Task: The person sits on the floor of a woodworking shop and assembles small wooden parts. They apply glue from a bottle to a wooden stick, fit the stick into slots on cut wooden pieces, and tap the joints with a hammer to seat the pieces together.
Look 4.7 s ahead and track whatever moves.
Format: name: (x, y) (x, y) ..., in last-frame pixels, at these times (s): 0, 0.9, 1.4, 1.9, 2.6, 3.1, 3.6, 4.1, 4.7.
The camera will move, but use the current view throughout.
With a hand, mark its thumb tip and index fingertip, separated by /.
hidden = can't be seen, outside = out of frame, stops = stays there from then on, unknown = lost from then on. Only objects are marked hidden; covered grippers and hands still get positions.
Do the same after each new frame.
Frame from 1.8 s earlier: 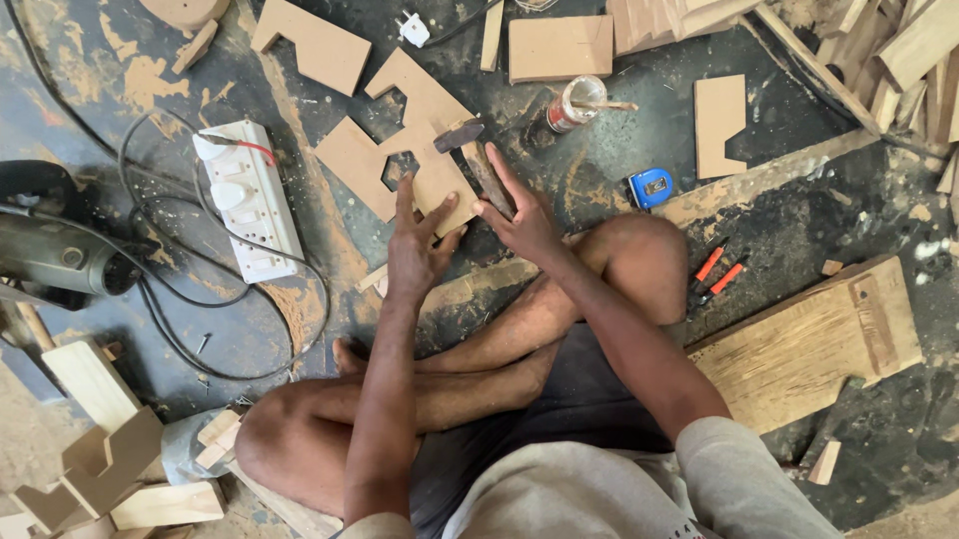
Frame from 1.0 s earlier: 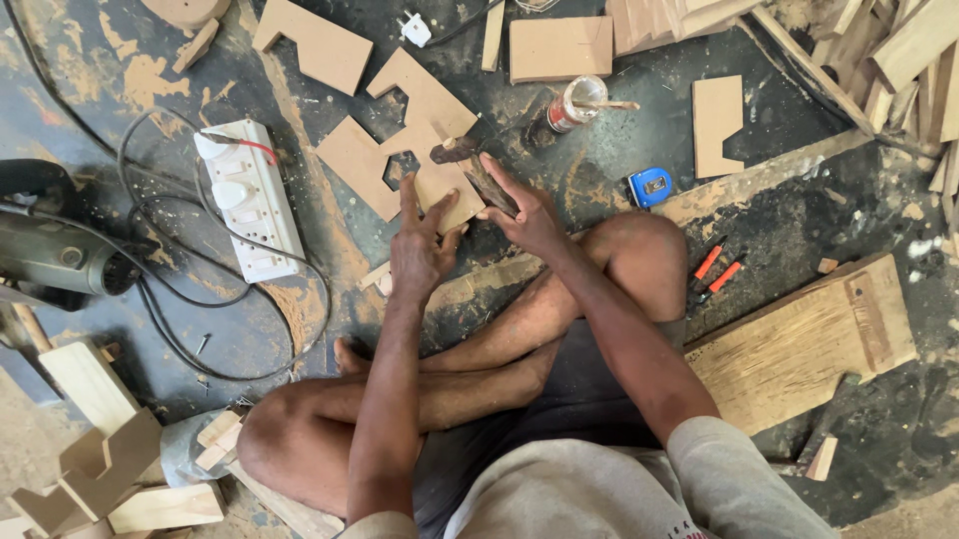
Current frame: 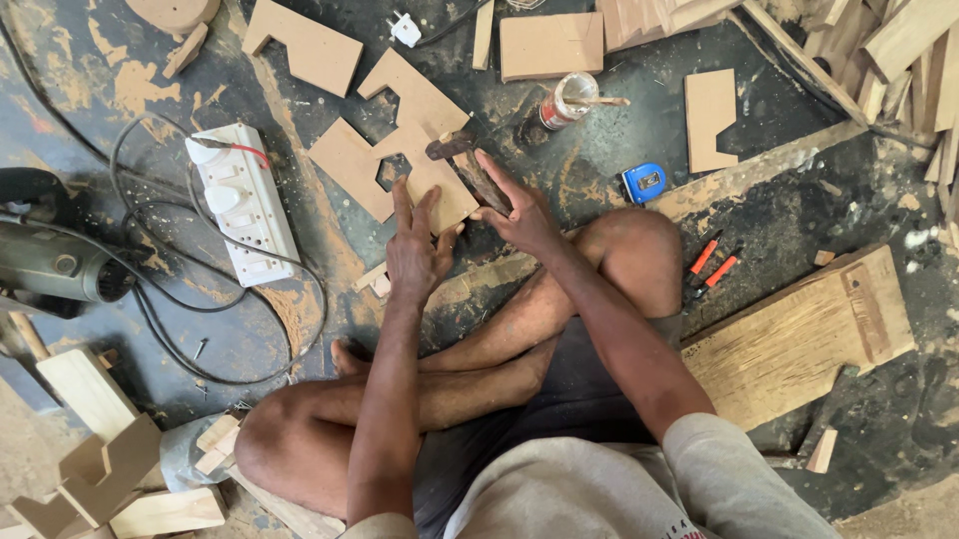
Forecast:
hammer with wooden handle: (472, 168) (476, 170) (479, 168) (497, 165) (493, 163) (507, 216) (518, 244) (490, 237) (492, 247)
left hand: (457, 229)/(431, 188) (453, 233)/(437, 190) (454, 231)/(443, 191) (456, 233)/(449, 198) (463, 235)/(456, 201) (455, 237)/(452, 203) (455, 237)/(454, 205) stops
right hand: (476, 213)/(482, 149) (476, 217)/(489, 151) (476, 215)/(490, 151) (484, 207)/(508, 145) (476, 208)/(507, 144) (512, 245)/(525, 203) (515, 273)/(515, 241) stops

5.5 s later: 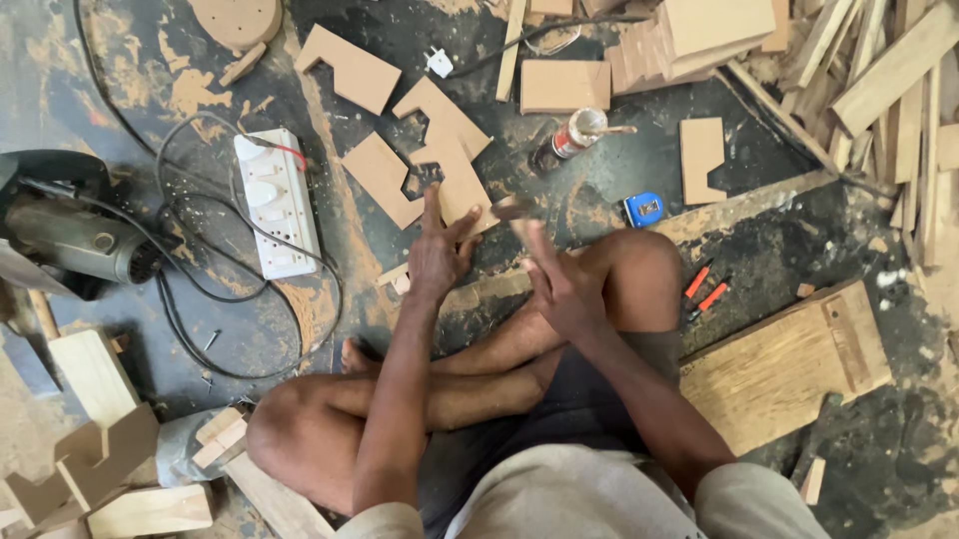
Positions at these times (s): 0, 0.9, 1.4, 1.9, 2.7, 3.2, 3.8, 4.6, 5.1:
hammer with wooden handle: (523, 231) (508, 239) (546, 238) (509, 233) (517, 236) (539, 205) (517, 182) (518, 184) (509, 196)
left hand: (477, 244)/(476, 212) (475, 241)/(478, 209) (474, 243)/(478, 213) (473, 243)/(479, 210) (474, 242)/(477, 211) (479, 244)/(478, 210) (479, 245)/(449, 188) (267, 318)/(252, 302) (189, 385)/(186, 392)
right hand: (529, 269)/(536, 228) (524, 276)/(524, 234) (537, 268)/(549, 233) (527, 271)/(529, 230) (532, 266)/(533, 235) (525, 238)/(553, 198) (498, 217)/(529, 164) (499, 221)/(526, 166) (487, 224)/(514, 171)

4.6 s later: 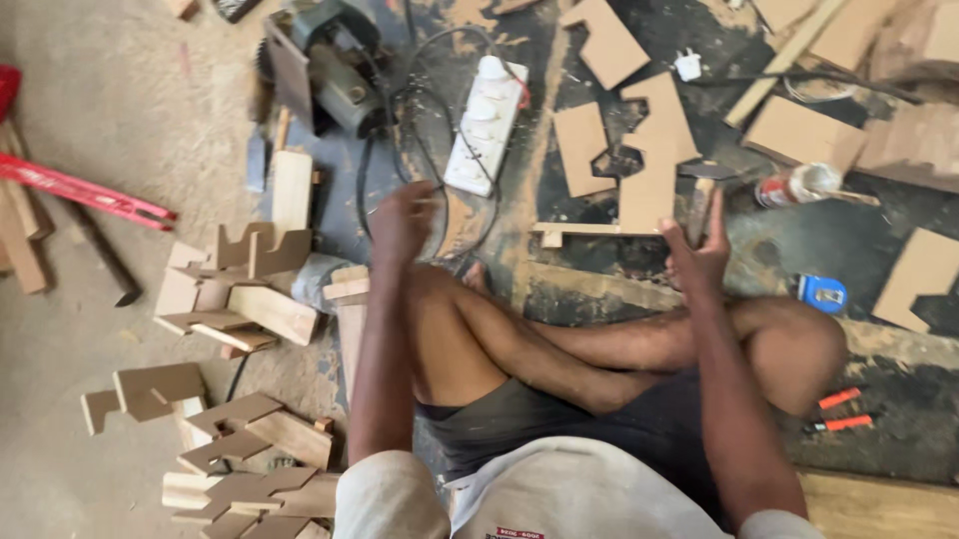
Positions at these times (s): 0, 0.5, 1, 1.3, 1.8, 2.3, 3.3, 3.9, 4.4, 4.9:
hammer with wooden handle: (701, 199) (687, 205) (686, 199) (687, 203) (694, 204) (696, 202) (695, 204) (691, 203) (673, 248) (651, 246)
left hand: (433, 203)/(430, 185) (342, 230)/(337, 235) (354, 230)/(343, 230) (335, 208)/(334, 201) (589, 227)/(604, 226) (613, 226)/(618, 209) (617, 225)/(618, 214) stops
right hand: (665, 223)/(718, 187) (652, 220)/(703, 186) (653, 222)/(704, 191) (656, 222)/(705, 189) (660, 225)/(712, 193) (664, 224)/(718, 192) (663, 224)/(717, 194) (662, 227)/(711, 198) (671, 279)/(695, 242) (655, 289)/(671, 249)

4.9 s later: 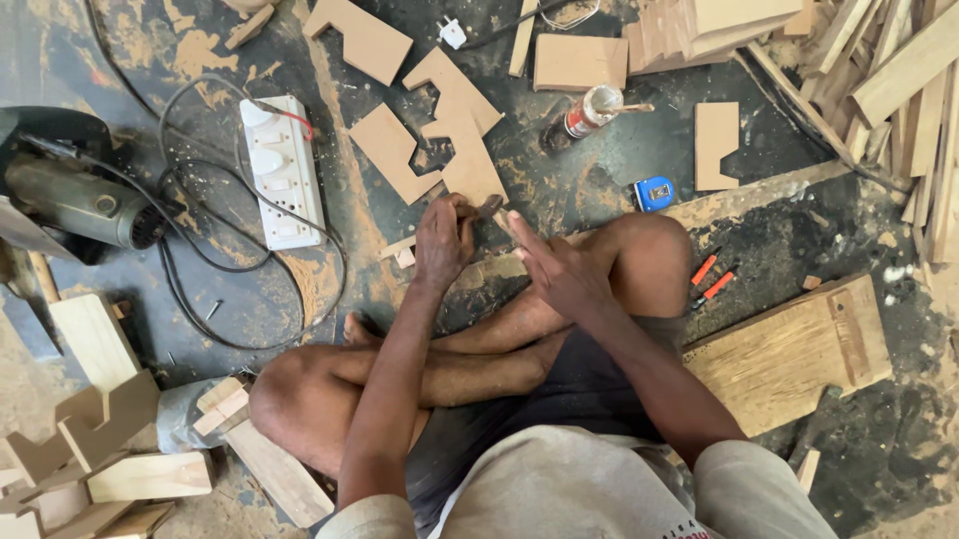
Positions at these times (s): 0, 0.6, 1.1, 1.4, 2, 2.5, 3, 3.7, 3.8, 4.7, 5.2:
hammer with wooden handle: (502, 222) (502, 222) (508, 224) (520, 218) (521, 220) (521, 158) (520, 159) (520, 165) (528, 173) (505, 221) (541, 221)
left hand: (467, 215)/(463, 206) (466, 216)/(462, 208) (469, 218)/(460, 196) (469, 218)/(461, 201) (467, 219)/(462, 203) (479, 228)/(460, 189) (468, 226)/(438, 162) stops
right hand: (525, 259)/(520, 217) (518, 259)/(515, 212) (521, 255)/(522, 212) (528, 250)/(537, 210) (530, 250)/(540, 210) (491, 191)/(537, 136) (494, 195)/(536, 145) (507, 203)/(536, 162) (519, 197)/(543, 151) (522, 263)/(521, 219) (537, 255)/(561, 219)

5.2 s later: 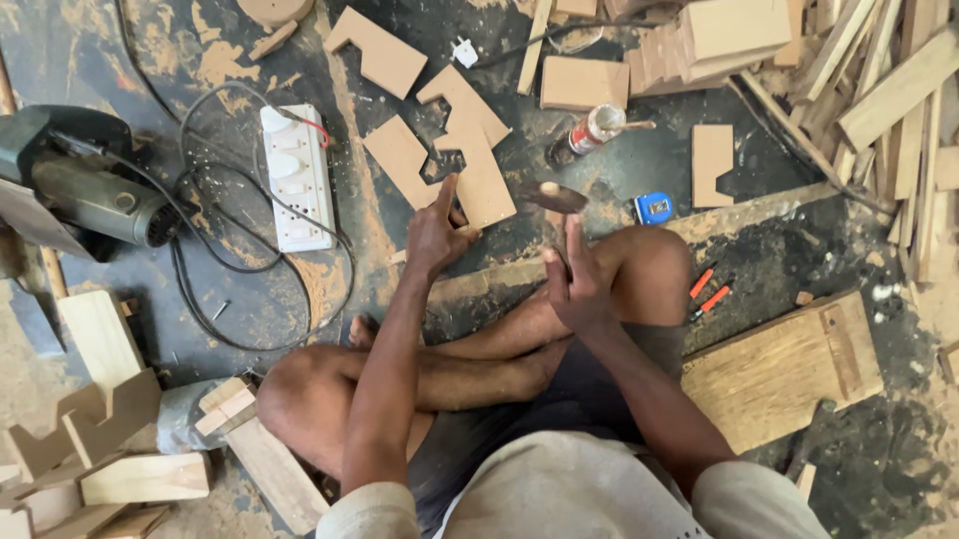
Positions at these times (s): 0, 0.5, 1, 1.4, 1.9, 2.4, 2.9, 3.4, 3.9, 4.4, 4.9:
hammer with wooden handle: (554, 222) (508, 230) (544, 225) (545, 232) (505, 229) (525, 230) (563, 217) (553, 214) (565, 222) (558, 218) (558, 218)
wooden assembly with notched side panel: (479, 177) (479, 178) (480, 178) (479, 179) (479, 176) (477, 178) (479, 220) (484, 252) (477, 291) (443, 281) (430, 289)
left hand: (473, 237)/(451, 175) (470, 235)/(452, 173) (473, 236)/(454, 175) (474, 236)/(452, 173) (474, 236)/(452, 174) (472, 235)/(451, 172) (470, 222)/(455, 173) (465, 242)/(453, 205) (462, 283)/(456, 249) (441, 299)/(417, 273) (414, 305)/(405, 291)
right hand: (548, 255)/(575, 219) (525, 271)/(525, 230) (544, 256)/(560, 222) (542, 254)/(561, 226) (526, 270)/(519, 232) (531, 257)/(535, 230) (552, 236)/(579, 204) (537, 242)/(581, 202) (533, 249)/(600, 201) (494, 308)/(481, 278) (475, 272)/(438, 270)

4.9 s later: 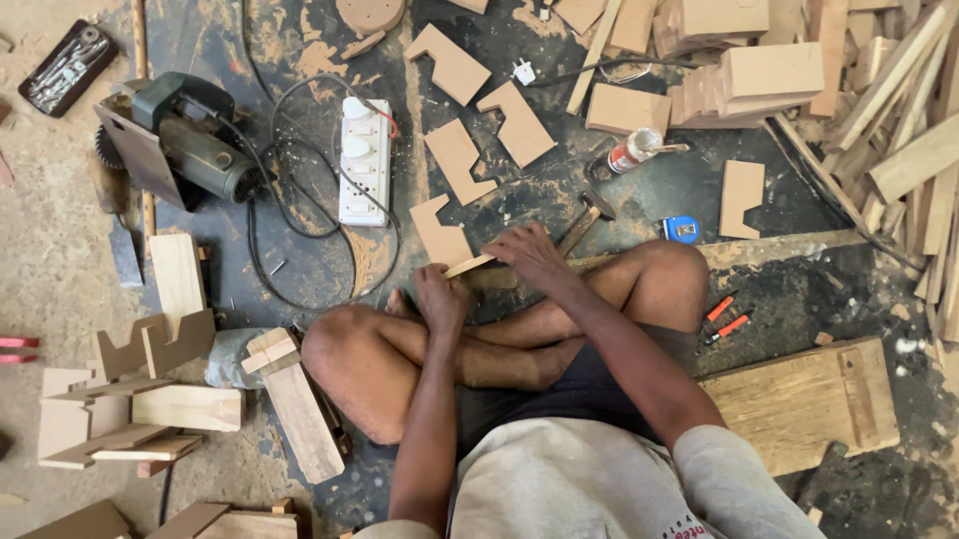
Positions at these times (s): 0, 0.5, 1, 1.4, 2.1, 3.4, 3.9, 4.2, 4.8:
wooden assembly with notched side panel: (465, 260) (494, 224) (506, 219) (509, 216) (511, 218) (508, 219) (503, 220) stops
thin wooden glue stick: (667, 148) (667, 148) (657, 146) (655, 149) (672, 163) (565, 228) (521, 242) (529, 240) (533, 243)
left hand: (448, 274)/(443, 260) (467, 241)/(461, 228) (473, 237)/(465, 223) (478, 231)/(469, 220) (484, 233)/(471, 221) (475, 232)/(469, 216) (463, 237)/(458, 216) stops
right hand: (506, 250)/(475, 244) (527, 221)/(530, 177) (665, 135)/(688, 110) (670, 130)/(674, 122) (701, 134)/(706, 130) (615, 197)/(622, 186) (546, 213)/(552, 201) (550, 215)/(560, 202) (560, 218)/(568, 209)

